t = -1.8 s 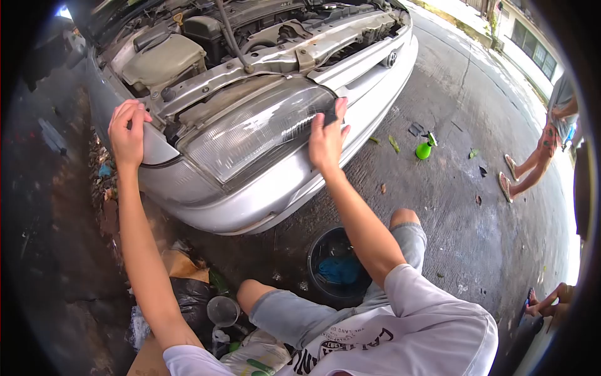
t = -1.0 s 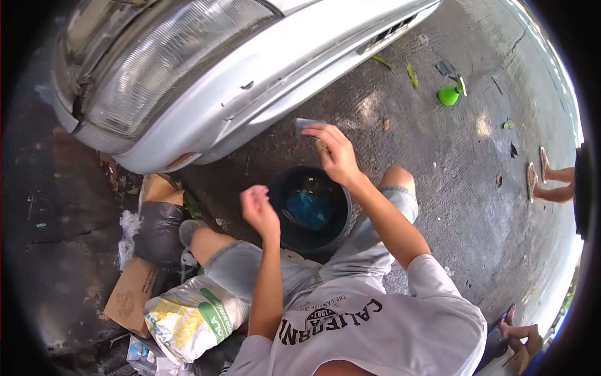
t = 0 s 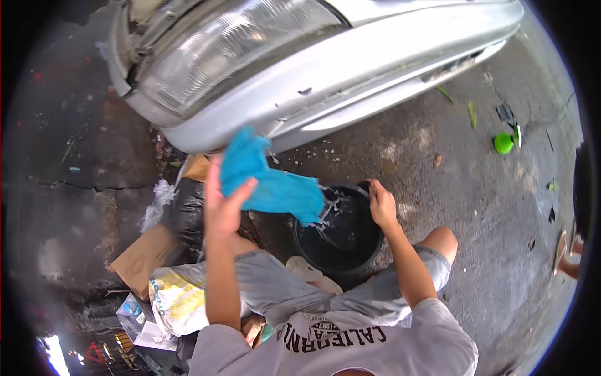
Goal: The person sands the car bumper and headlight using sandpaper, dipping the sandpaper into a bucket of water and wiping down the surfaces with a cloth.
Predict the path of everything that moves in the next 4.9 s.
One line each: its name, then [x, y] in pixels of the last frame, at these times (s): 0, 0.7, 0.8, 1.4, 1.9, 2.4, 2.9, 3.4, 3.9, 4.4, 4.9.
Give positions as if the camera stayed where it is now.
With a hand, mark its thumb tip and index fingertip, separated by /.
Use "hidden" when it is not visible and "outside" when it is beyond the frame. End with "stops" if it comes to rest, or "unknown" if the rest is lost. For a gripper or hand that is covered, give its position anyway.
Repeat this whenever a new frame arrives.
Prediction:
dark gray sandpaper: [366, 186] [360, 184] [361, 183] [363, 184] [361, 186] [393, 180] [244, 206] [175, 148] [133, 134] [140, 101] [148, 106]
blue cloth: [265, 183] [244, 37] [311, 12] [175, 105] [391, 45] [345, 230] [332, 241] stops
left hand: [253, 180]/[232, 155] [235, 22]/outside outside [166, 108]/[175, 74] [413, 54]/[423, 42] [355, 239]/[354, 214] [242, 209]/[238, 202] [181, 151]/[173, 152] [143, 138]/[134, 132] [143, 104]/[145, 97] [150, 108]/[150, 102]
right hand: [371, 188]/[369, 182] [367, 186]/[366, 178] [366, 186]/[364, 179] [368, 186]/[368, 181] [365, 189]/[363, 183] [387, 183]/[395, 182] [279, 192]/[284, 178] [163, 35]/[169, 27] [168, 26]/[175, 25] [165, 28]/[184, 18] [168, 26]/[188, 17]

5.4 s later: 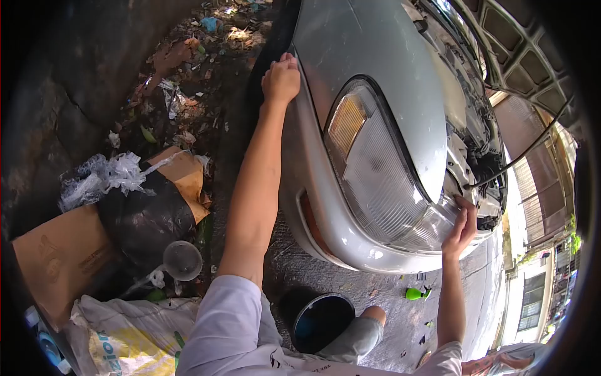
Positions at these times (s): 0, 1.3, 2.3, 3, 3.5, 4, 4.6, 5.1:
dark gray sandpaper: [290, 55] [279, 122] [276, 176] [288, 187] [287, 185] [278, 135] [272, 124] [310, 147]
left hand: [296, 69]/[292, 59] [280, 131]/[280, 118] [275, 177]/[276, 171] [279, 168]/[275, 155] [285, 176]/[281, 161] [278, 149]/[280, 135] [276, 134]/[274, 124] [318, 176]/[315, 151]

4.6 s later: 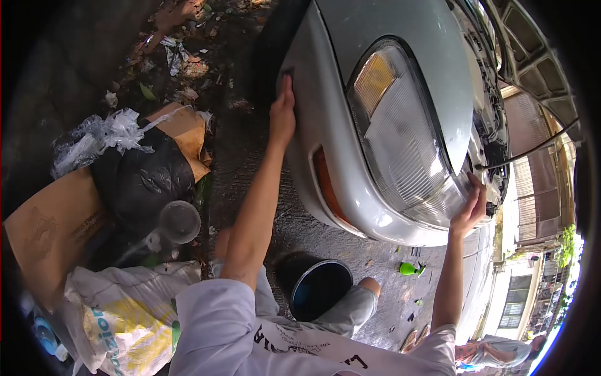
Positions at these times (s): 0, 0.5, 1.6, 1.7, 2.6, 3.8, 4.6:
dark gray sandpaper: [287, 77] [331, 101] [316, 39] [314, 88] [280, 108] [290, 112] [300, 182]
left hand: [291, 87]/[288, 77] [338, 132]/[336, 106] [318, 48]/[318, 40] [317, 106]/[316, 86] [282, 112]/[282, 107] [292, 124]/[293, 113] [300, 197]/[300, 175]

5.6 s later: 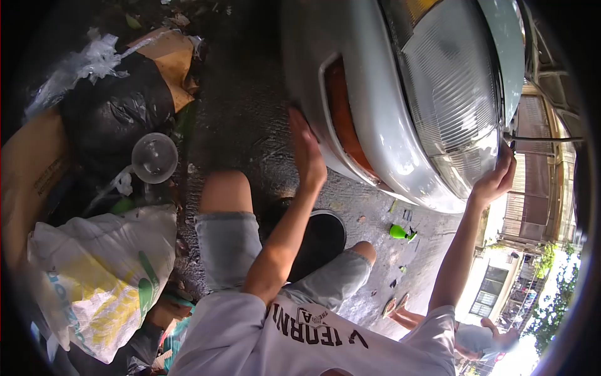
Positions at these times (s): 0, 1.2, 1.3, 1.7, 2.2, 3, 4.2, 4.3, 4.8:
dark gray sandpaper: [294, 111] outside [351, 1] outside outside [309, 29] [292, 44] [289, 25] [278, 11]
left hand: [306, 133]/[295, 107] [357, 13]/outside [378, 40]/[350, 5] [401, 36]/[370, 7] outside [315, 27]/[307, 17] [280, 5]/[285, 16] [285, 13]/[292, 26] [281, 13]/[281, 12]

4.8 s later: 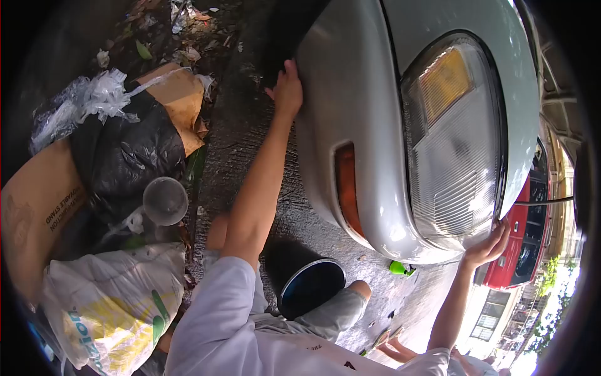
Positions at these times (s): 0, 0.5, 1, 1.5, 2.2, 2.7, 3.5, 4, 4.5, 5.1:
dark gray sandpaper: [290, 64] [296, 96] [318, 110] [346, 41] [392, 167] [388, 136] [416, 253] [443, 258] [432, 265] [445, 275]
left hand: [294, 69]/[293, 64] [299, 104]/[293, 87] [325, 139]/[323, 109] [353, 61]/[346, 45] [405, 190]/[401, 141] [397, 182]/[391, 134] [409, 275]/[425, 253] [436, 268]/[447, 255] [420, 268]/[435, 255] [439, 276]/[448, 275]
right hand: [503, 227]/[503, 214] [500, 223]/[505, 212] [503, 227]/[499, 208] [503, 226]/[499, 209] [507, 226]/[501, 211] [506, 227]/[502, 216] [504, 247]/[510, 243] [397, 279]/[398, 275] [374, 286]/[374, 282] [400, 293]/[403, 288]

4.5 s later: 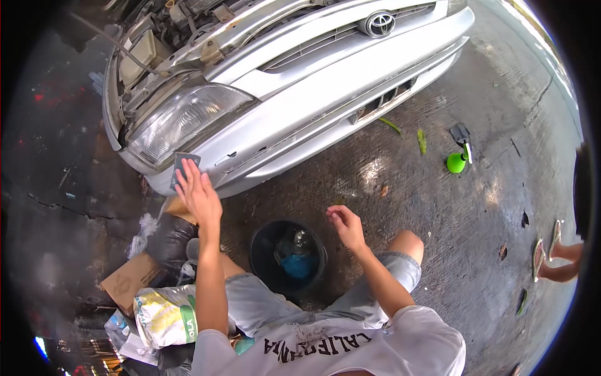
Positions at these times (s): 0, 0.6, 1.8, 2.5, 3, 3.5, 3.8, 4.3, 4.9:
dark gray sandpaper: [185, 169] [292, 129] [331, 212] [324, 221] [332, 215] [171, 132] [154, 104] stops
blue cloth: [298, 266] [298, 266] [246, 231] [281, 105] [147, 183] [169, 187] [136, 181] [154, 166] [126, 127]
left hand: [206, 175]/[191, 159] [286, 140]/[299, 122] [249, 236]/[238, 236] [311, 108]/[293, 90] [147, 181]/[136, 184] [189, 186]/[165, 184] [142, 180]/[132, 174] [156, 165]/[158, 164] [125, 126]/[127, 127]
right hand: [334, 215]/[329, 210] [368, 197]/[366, 187] [334, 215]/[329, 210] [329, 222]/[328, 218] [336, 217]/[332, 212] [183, 134]/[166, 130] [159, 106]/[148, 100] [158, 105]/[158, 93] [155, 104]/[160, 94]

